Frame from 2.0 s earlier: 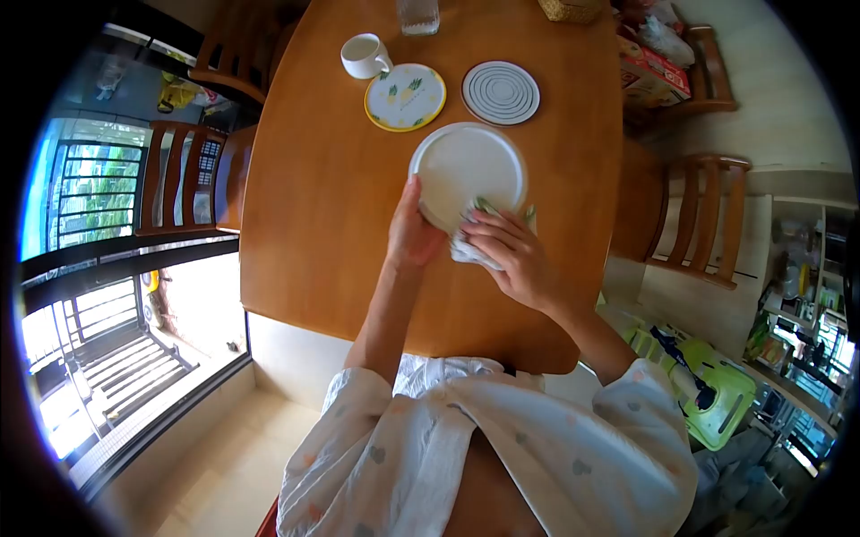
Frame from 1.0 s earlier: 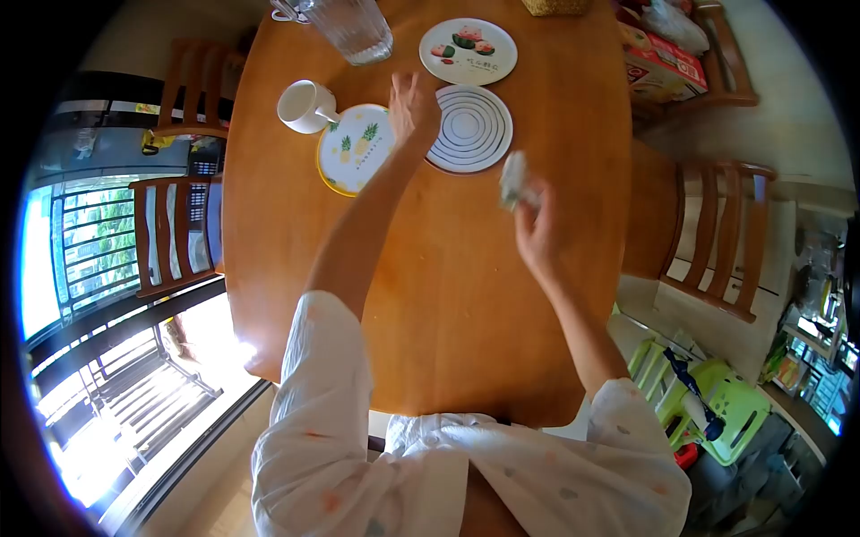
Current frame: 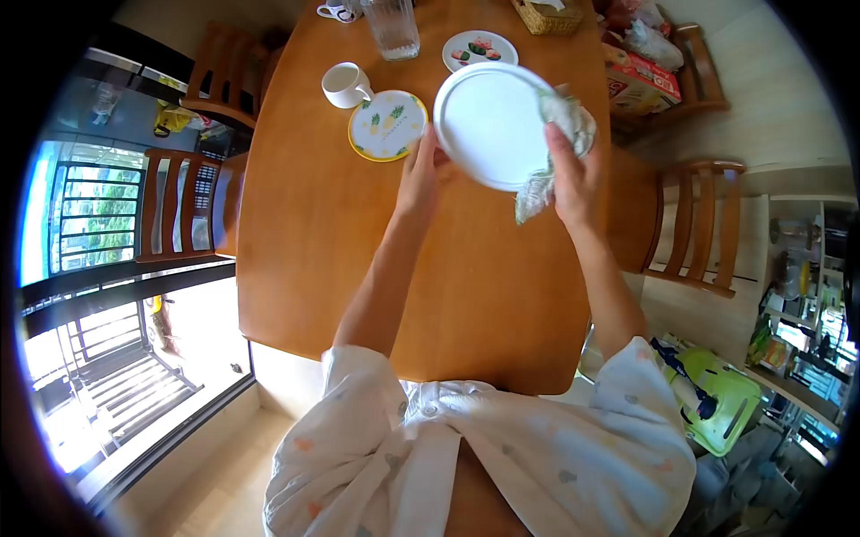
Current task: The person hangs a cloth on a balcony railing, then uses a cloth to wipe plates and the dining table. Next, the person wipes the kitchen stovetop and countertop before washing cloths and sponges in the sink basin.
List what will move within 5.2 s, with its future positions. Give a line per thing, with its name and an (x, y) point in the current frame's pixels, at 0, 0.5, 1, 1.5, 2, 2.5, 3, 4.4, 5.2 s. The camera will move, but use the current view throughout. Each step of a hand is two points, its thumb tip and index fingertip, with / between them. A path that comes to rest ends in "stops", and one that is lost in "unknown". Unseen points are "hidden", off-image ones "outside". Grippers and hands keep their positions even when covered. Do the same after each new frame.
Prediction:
white plate with concentric rings: (496, 126) (480, 212) (475, 222) (426, 230) (414, 167) (447, 204) (415, 222) (443, 219) (436, 188)
white and green cloth: (560, 145) (482, 197) (512, 195) (507, 220) (470, 304) (539, 253) (544, 272) (509, 254) (485, 215)
left hand: (425, 124)/(458, 122) (408, 209)/(452, 190) (405, 226)/(436, 201) (390, 235)/(404, 225) (358, 191)/(368, 169) (389, 226)/(381, 187) (355, 236)/(341, 187) (382, 235)/(369, 206) (379, 182)/(389, 184)
right hand: (547, 132)/(547, 114) (479, 216)/(467, 184) (533, 224)/(509, 193) (498, 194)/(496, 172) (493, 282)/(484, 252) (536, 241)/(537, 205) (531, 242)/(533, 231) (520, 222)/(506, 224) (495, 183)/(485, 191)

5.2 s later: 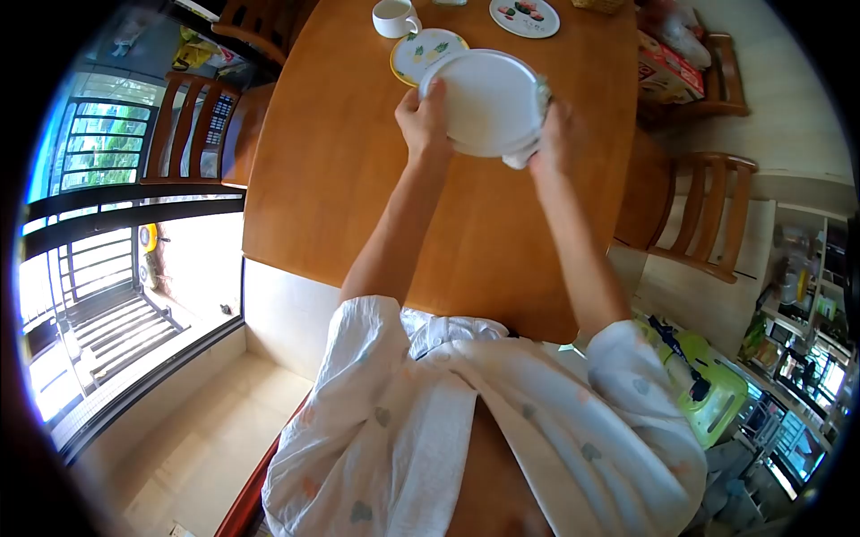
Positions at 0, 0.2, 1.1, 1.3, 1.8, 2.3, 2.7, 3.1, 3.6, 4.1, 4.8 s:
white plate with concentric rings: (482, 103) (475, 98) (521, 45) stops
yellow-rimmed pineapple plate: (426, 55) (426, 55) (434, 50) (440, 56) (479, 94) (471, 112) (502, 163) (496, 142) (491, 119) (478, 127) (508, 165)
white and green cloth: (532, 125) (494, 151) (551, 121) (532, 98) (445, 87) (541, 165) (486, 96) (524, 100) (472, 156) (561, 146) (472, 148)
left hand: (437, 80)/(443, 87) (432, 80)/(437, 90) (425, 57)/(394, 47) (423, 62)/(408, 61) (428, 78)/(448, 83) (450, 139)/(454, 119) (482, 156)/(487, 136) (455, 111)/(478, 114) (443, 108)/(457, 103) (437, 129)/(436, 103) (467, 163)/(477, 136)
right hand: (546, 96)/(535, 104) (519, 122)/(510, 132) (581, 103)/(562, 96) (550, 89)/(543, 77) (457, 127)/(450, 95) (550, 112)/(547, 104) (488, 105)/(484, 78) (517, 114)/(524, 87) (482, 186)/(480, 174) (559, 163)/(559, 151) (481, 172)/(475, 150)

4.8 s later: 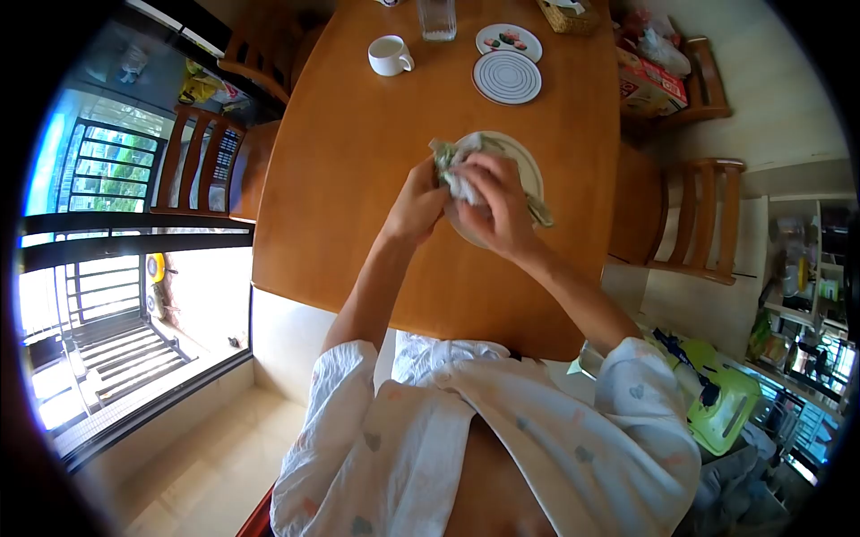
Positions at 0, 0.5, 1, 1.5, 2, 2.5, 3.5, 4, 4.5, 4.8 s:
yellow-rimmed pineapple plate: (497, 188) (461, 82) (506, 50) (508, 69) (507, 42) hidden hidden hidden hidden (520, 42)
white and green cloth: (464, 175) (586, 147) (585, 103) (590, 82) (530, 96) (585, 140) (597, 161) (459, 166) (539, 290) (486, 143)
left hand: (461, 189)/(468, 164) (456, 90)/(462, 71) (513, 56)/(529, 48) (514, 80)/(518, 66) (507, 63)/(515, 45) (401, 121)/(390, 104) (349, 285)/(341, 274) (307, 282)/(304, 272) (288, 245)/(286, 235) (339, 108)/(335, 94)
right hand: (473, 196)/(466, 177) (608, 129)/(615, 123) (587, 93)/(592, 76) (592, 73)/(599, 63) (519, 98)/(522, 80) (590, 144)/(583, 126) (590, 178)/(601, 161) (458, 178)/(466, 158) (515, 297)/(535, 293) (461, 153)/(490, 141)

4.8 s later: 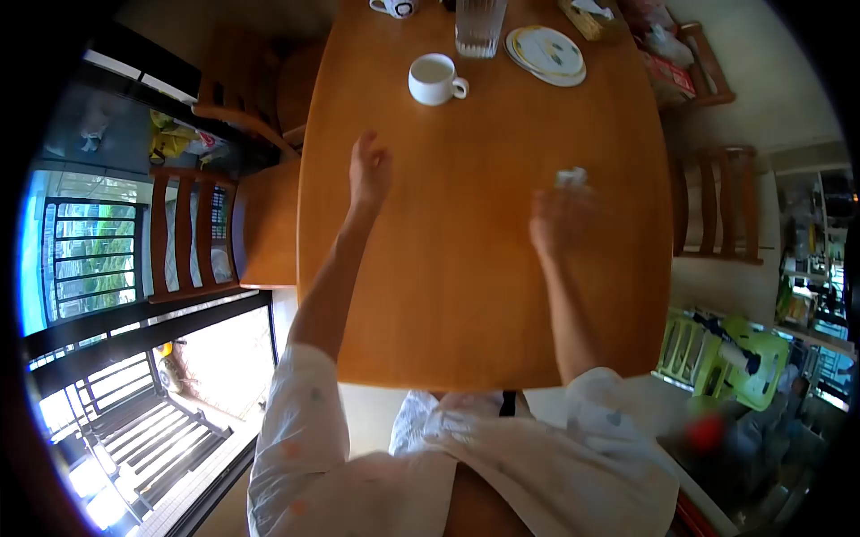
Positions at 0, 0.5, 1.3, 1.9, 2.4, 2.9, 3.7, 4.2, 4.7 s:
plain white mug: (433, 79) (465, 80) (496, 81) stops
white and green cloth: (571, 184) (527, 249) (404, 57) (339, 322) (359, 193) (535, 208) (644, 351) (461, 379) outside
left hand: (387, 154)/(375, 134) (455, 95)/(441, 73) (286, 340)/(282, 348) (289, 342)/(285, 350) (290, 350)/(283, 351) (306, 419)/(307, 421) (390, 445)/(379, 444) (443, 508)/(438, 506) outside
right hand: (544, 197)/(576, 182) (525, 267)/(523, 241) (391, 69)/(409, 49) (359, 325)/(344, 318) (358, 230)/(350, 216) (504, 219)/(512, 200) (621, 354)/(631, 340) (476, 383)/(461, 380) outside

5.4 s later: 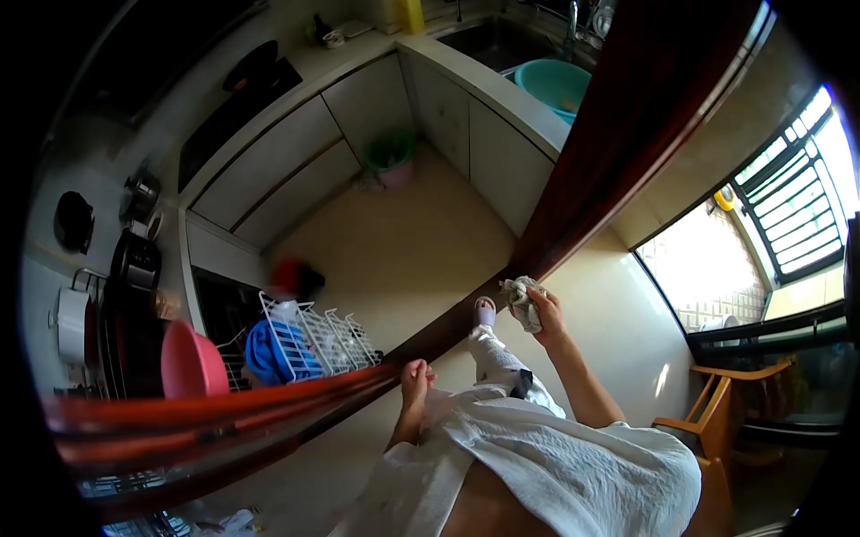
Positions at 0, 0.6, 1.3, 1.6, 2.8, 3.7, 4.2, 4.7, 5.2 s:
white and green cloth: (524, 302) (553, 101) (416, 41) (456, 32) (546, 85) (547, 83) (545, 80) (549, 52) (539, 85)
left hand: (422, 359)/(423, 358) (403, 184)/(406, 188) (358, 119)/(359, 124) (365, 105)/(365, 111) (501, 50)/(503, 52) (551, 57)/(555, 56) (541, 64)/(544, 85) (555, 50)/(560, 56) (544, 60)/(538, 56)
right hand: (529, 286)/(519, 285) (544, 104)/(554, 97) (418, 49)/(415, 41) (456, 36)/(455, 34) (544, 86)/(545, 87) (559, 99)/(565, 97) (549, 72)/(547, 77) (552, 37)/(552, 45) (549, 101)/(553, 108)

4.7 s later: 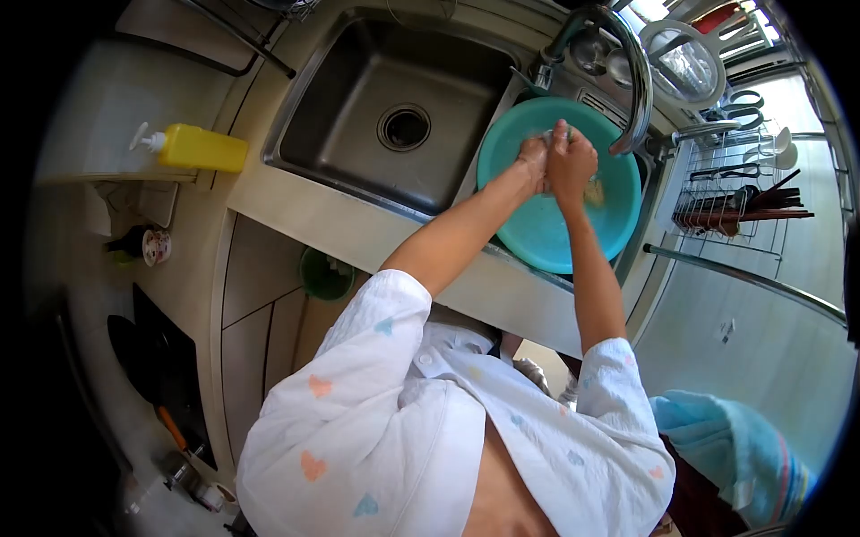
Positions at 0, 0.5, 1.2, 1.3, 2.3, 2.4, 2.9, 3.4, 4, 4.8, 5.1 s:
white and green cloth: (550, 154) (525, 191) (549, 173) (554, 160) (408, 114) (419, 115) (433, 136) (346, 114) (189, 387) (182, 300) (153, 294)
left hand: (552, 124)/(566, 142) (536, 160)/(507, 128) (532, 182)/(538, 160) (537, 163)/(545, 142) (402, 133)/(396, 114) (412, 134)/(409, 124) (427, 123)/(434, 139) (315, 142)/(299, 140) (194, 396)/(187, 379) (185, 364)/(176, 366) (193, 363)/(185, 363)
right hand: (559, 124)/(557, 141) (542, 199)/(547, 203) (572, 169)/(566, 170) (586, 162)/(569, 167) (412, 123)/(419, 110) (422, 112)/(423, 102) (438, 117)/(431, 102) (361, 79)/(362, 70) (169, 377)/(169, 369) (185, 314)/(175, 291) (159, 312)/(147, 293)

